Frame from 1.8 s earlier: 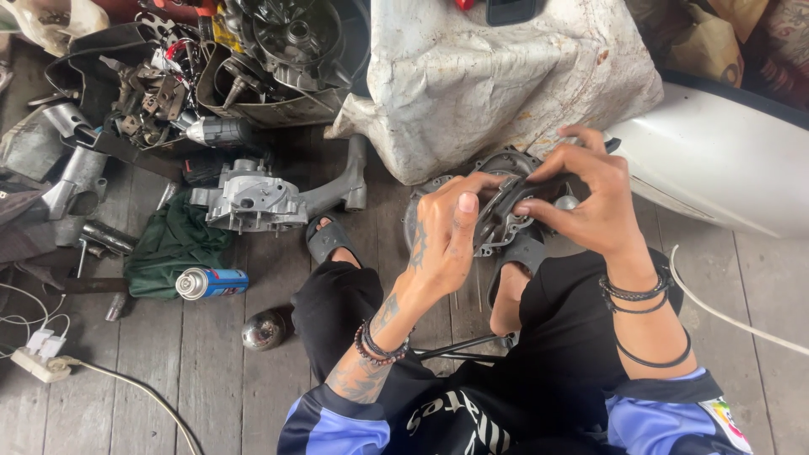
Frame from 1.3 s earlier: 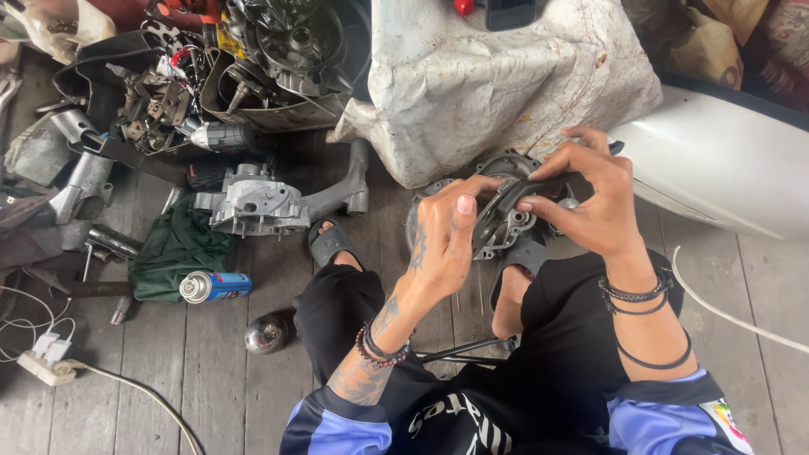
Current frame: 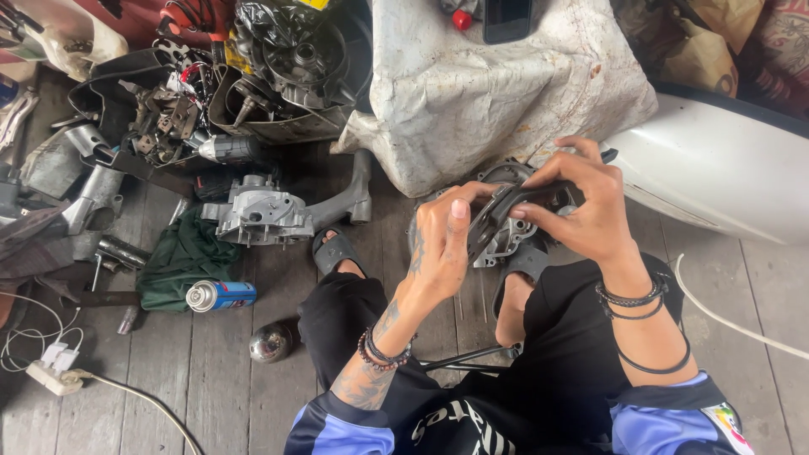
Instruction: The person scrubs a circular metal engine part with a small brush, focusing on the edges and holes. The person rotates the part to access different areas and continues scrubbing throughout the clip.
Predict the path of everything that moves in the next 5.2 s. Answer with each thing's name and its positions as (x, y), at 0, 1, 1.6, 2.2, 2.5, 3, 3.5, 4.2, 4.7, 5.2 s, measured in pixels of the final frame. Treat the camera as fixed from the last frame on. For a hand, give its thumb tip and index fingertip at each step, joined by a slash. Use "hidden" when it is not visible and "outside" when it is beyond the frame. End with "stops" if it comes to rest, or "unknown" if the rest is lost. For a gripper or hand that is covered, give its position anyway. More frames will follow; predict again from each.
round metal plate with holes: (488, 222) (489, 222) (483, 218) (465, 199) (453, 203) (460, 218) (453, 216) (454, 217) (449, 217) (456, 215)
long dark grey scrubbing stick: (547, 191) (542, 195) (539, 200) (542, 179) (525, 186) (518, 196) (531, 201) (534, 199) stops
left hand: (451, 194)/(510, 196) (457, 192)/(506, 193) (433, 183)/(497, 190) (430, 180)/(433, 188) (415, 184)/(421, 189) (407, 186)/(415, 188) (409, 192)/(419, 192) (423, 193)/(438, 191) (422, 194)/(440, 191) (463, 166)/(495, 158)
right hand: (508, 209)/(529, 189) (501, 220)/(523, 197) (496, 224)/(518, 199) (495, 184)/(513, 175) (480, 205)/(504, 187) (453, 248)/(489, 216) (462, 245)/(500, 216) (462, 250)/(499, 220) (463, 240)/(500, 211) (465, 232)/(501, 208)

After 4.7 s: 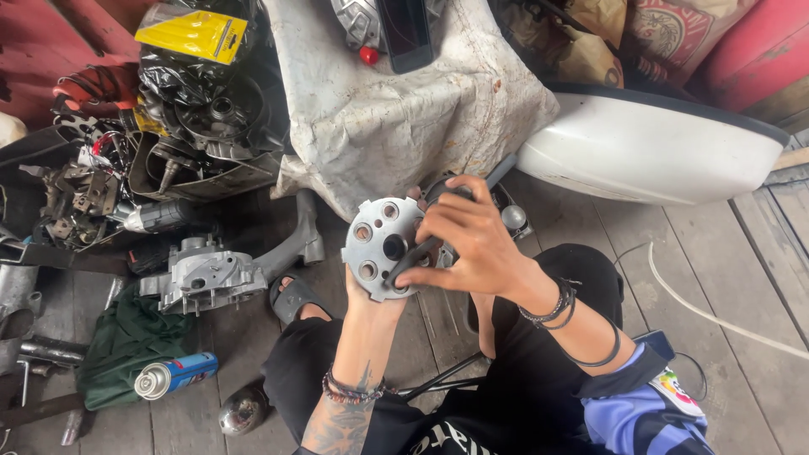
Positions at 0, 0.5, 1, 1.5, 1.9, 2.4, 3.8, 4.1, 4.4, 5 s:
round metal plate with holes: (391, 248) (388, 252) (383, 253) (377, 252) (377, 250) (376, 253) (371, 259) (368, 260) (365, 261) (354, 264)
long dark grey scrubbing stick: (450, 224) (449, 222) (444, 234) (412, 266) (417, 267) (420, 260) (422, 284) (416, 294) (412, 312) (404, 313)
left hand: (359, 231)/(376, 224) (385, 204)/(413, 190) (356, 217)/(388, 197) (351, 213)/(372, 201) (353, 215)/(374, 203) (356, 221)/(373, 210) (353, 231)/(363, 213) (351, 235)/(359, 215) (345, 236)/(352, 215) (323, 246)/(348, 225)
right hand: (392, 281)/(422, 244) (393, 273)/(423, 242) (393, 260)/(416, 239) (395, 272)/(394, 260) (401, 270)/(403, 259) (403, 262)/(409, 253) (400, 283)/(414, 277) (395, 293)/(409, 290) (388, 316)/(403, 307) (391, 316)/(406, 305)

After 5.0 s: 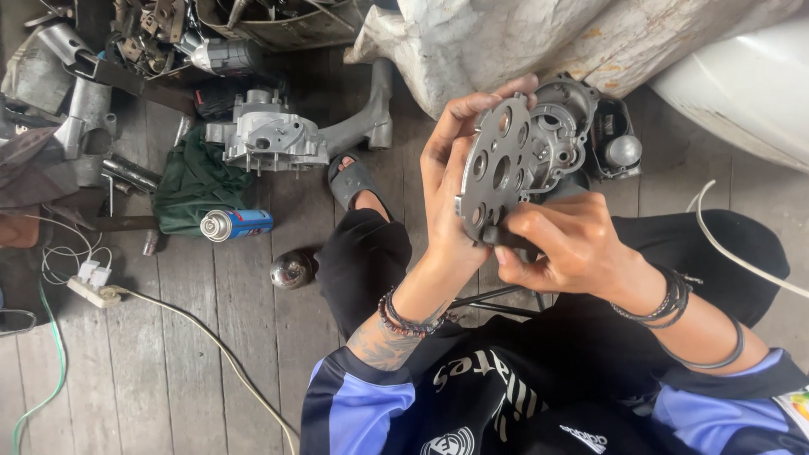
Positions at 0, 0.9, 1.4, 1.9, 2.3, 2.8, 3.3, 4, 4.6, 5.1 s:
long dark grey scrubbing stick: (516, 241) (517, 246) (519, 235) (518, 241) (520, 236) (518, 241) (519, 237) (528, 222) (537, 212) (532, 216)
right hand: (500, 241)/(518, 232) (500, 247)/(523, 238) (505, 241)/(526, 229) (504, 246)/(528, 235) (505, 240)/(527, 229) (504, 244)/(528, 237) (505, 241)/(528, 231) (511, 224)/(532, 218) (519, 207)/(529, 198) (519, 209)/(529, 204)

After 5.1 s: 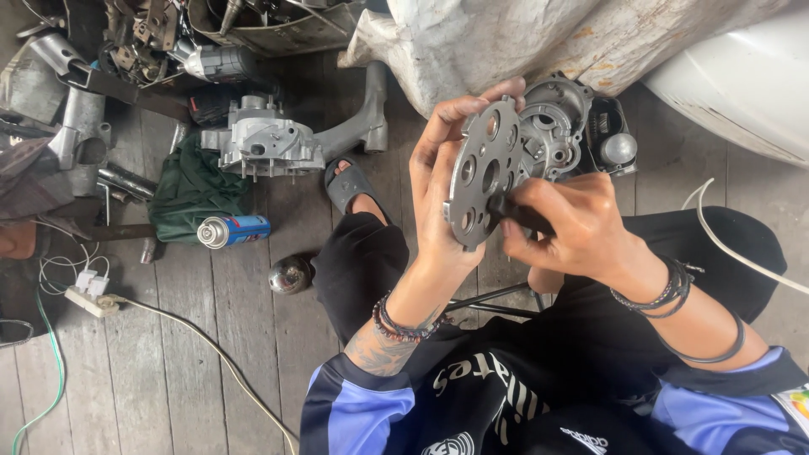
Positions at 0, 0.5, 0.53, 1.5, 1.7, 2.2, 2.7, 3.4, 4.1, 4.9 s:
round metal plate with holes: (485, 174) (481, 173) (482, 172) (474, 169) (464, 166) (482, 168) (471, 167) (462, 164) stops
long dark grey scrubbing stick: (526, 216) (528, 205) (530, 202) (523, 212) (517, 211) (534, 200) (517, 202) (516, 213) (530, 198) (526, 206)
left hand: (456, 139)/(487, 117) (453, 132)/(482, 114) (451, 134)/(482, 114) (440, 131)/(471, 110) (423, 134)/(458, 105) (456, 127)/(479, 109) (431, 139)/(466, 103) (418, 138)/(449, 98) (410, 140)/(448, 101) (422, 142)/(451, 103)
right hand: (512, 209)/(523, 205) (510, 199)/(524, 194) (511, 197)/(525, 191) (504, 204)/(517, 199) (500, 207)/(508, 199) (513, 193)/(527, 187) (500, 199)/(505, 193) (495, 209)/(507, 204) (504, 197)/(516, 190) (502, 203)/(513, 196)

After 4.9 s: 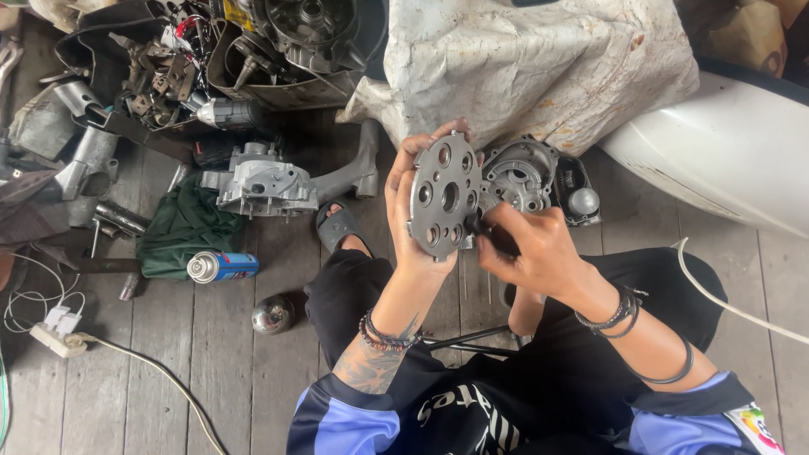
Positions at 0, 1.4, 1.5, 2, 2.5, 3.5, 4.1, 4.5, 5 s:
round metal plate with holes: (446, 196) (469, 206) (468, 207) (470, 207) (481, 214) (474, 209) (475, 213) (466, 209) (468, 211)
long dark grey scrubbing stick: (501, 238) (521, 209) (521, 206) (523, 201) (537, 188) (529, 186) (531, 178) (522, 185) (523, 181)
left hand: (414, 174)/(437, 148) (455, 189)/(469, 164) (454, 187)/(468, 162) (455, 189)/(468, 165) (466, 187)/(486, 170) (451, 180)/(475, 168) (455, 187)/(478, 168) (447, 187)/(467, 165) (449, 185)/(466, 163)
right hand: (480, 234)/(489, 229) (500, 207)/(508, 199) (501, 205)/(507, 197) (506, 202)/(509, 195) (520, 189)/(522, 181) (523, 178)/(514, 172) (521, 174)/(523, 168) (515, 180)/(518, 173) (516, 181)/(523, 172)

